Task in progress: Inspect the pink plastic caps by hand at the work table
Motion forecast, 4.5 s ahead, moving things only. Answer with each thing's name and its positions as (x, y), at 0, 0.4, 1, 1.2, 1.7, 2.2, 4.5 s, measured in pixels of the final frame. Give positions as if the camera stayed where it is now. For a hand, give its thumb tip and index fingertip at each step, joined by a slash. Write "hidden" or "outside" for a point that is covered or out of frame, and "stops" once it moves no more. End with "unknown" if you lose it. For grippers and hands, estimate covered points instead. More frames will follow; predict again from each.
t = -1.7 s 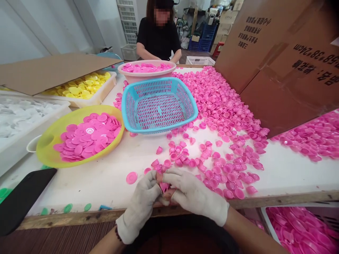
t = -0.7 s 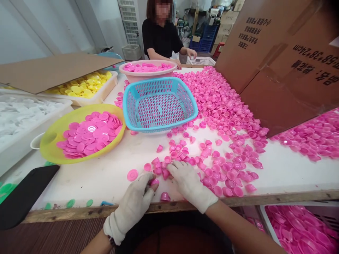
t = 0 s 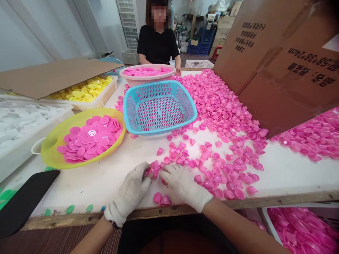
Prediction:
left hand: (152, 173)/(152, 172) (153, 181)/(153, 186) (156, 180)/(159, 176) (157, 176)/(160, 175) (157, 169)/(160, 168) (160, 175)/(164, 177) (164, 200)/(165, 203)
right hand: (167, 183)/(164, 179) (174, 187)/(173, 185) (169, 172)/(170, 172) (165, 168)/(166, 163) (170, 172)/(163, 175) (169, 161)/(168, 156) (167, 165)/(167, 164)

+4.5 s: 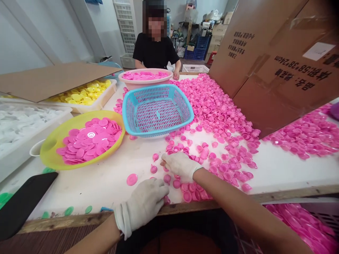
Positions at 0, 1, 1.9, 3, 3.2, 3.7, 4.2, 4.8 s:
left hand: (163, 199)/(164, 202) (155, 203)/(169, 197) (167, 170)/(171, 164) (168, 152)/(167, 158) (166, 152)/(166, 154) (171, 150)/(175, 149) (165, 155)/(170, 154) (167, 145)/(173, 143)
right hand: (165, 165)/(166, 164) (186, 195)/(180, 195) (190, 185)/(183, 184) (184, 192)/(180, 190) (186, 189)/(184, 193) (188, 150)/(184, 152) (185, 143)/(179, 144) (182, 147)/(177, 146)

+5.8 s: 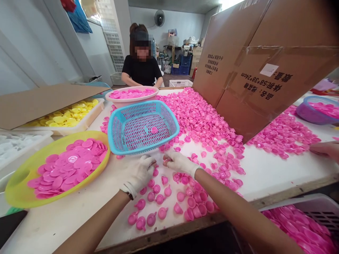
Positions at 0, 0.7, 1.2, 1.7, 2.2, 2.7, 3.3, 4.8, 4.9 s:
left hand: (154, 166)/(157, 166) (160, 178)/(164, 179) (177, 185)/(179, 184) (178, 210)/(179, 212) (177, 201)/(179, 206) unknown
right hand: (166, 164)/(164, 162) (177, 181)/(174, 179) (205, 179)/(198, 175) (183, 180)/(179, 178) (196, 200)/(193, 208) (192, 187)/(190, 193) (208, 209)/(206, 213) (196, 179)/(198, 183) (196, 179)/(197, 182)

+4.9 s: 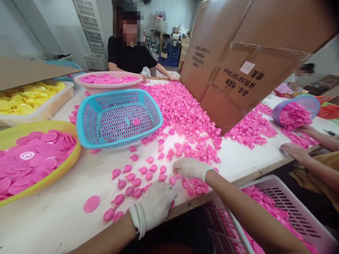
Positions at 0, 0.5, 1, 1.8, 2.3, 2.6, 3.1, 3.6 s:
pink plastic cap: hidden (165, 188) (158, 206) stops
left hand: (168, 200)/(172, 203) (159, 180)/(165, 182) (134, 178)/(139, 173) (106, 173)/(109, 172) (100, 175)/(108, 169) (129, 165)/(137, 155) (139, 166)/(147, 160) (150, 151)/(153, 154)
right hand: (177, 170)/(178, 173) (171, 162)/(171, 166) (167, 158)/(163, 157) (166, 154)/(160, 151) (160, 157)/(161, 159) (150, 146)/(144, 145) (161, 155)/(156, 156) (167, 149)/(162, 146)

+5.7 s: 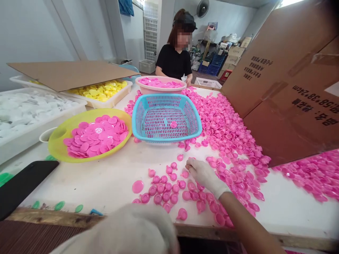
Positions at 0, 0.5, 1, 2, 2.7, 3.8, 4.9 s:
flat pink plastic lid: (138, 186) (140, 185) (138, 186) (143, 199) (144, 194) (140, 197) (157, 126)
right hand: (190, 168)/(188, 171) (155, 205)/(152, 183) (153, 204)/(147, 185) (154, 201)/(151, 207) (154, 200)/(151, 203) (148, 199)/(144, 200) (132, 191)/(124, 182)

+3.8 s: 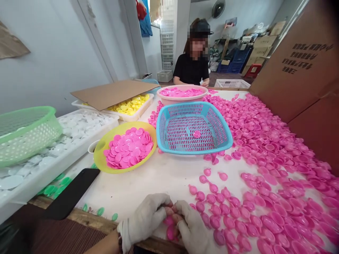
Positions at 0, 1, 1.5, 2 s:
flat pink plastic lid: (169, 218) (185, 143) stops
handful of flat pink lids: hidden hidden (144, 138) (149, 165)
left hand: (168, 210)/(171, 213) (142, 151)/(139, 139) (142, 143)/(141, 138) (154, 168)/(153, 160)
right hand: (177, 219)/(172, 218) (160, 206)/(152, 195) unknown

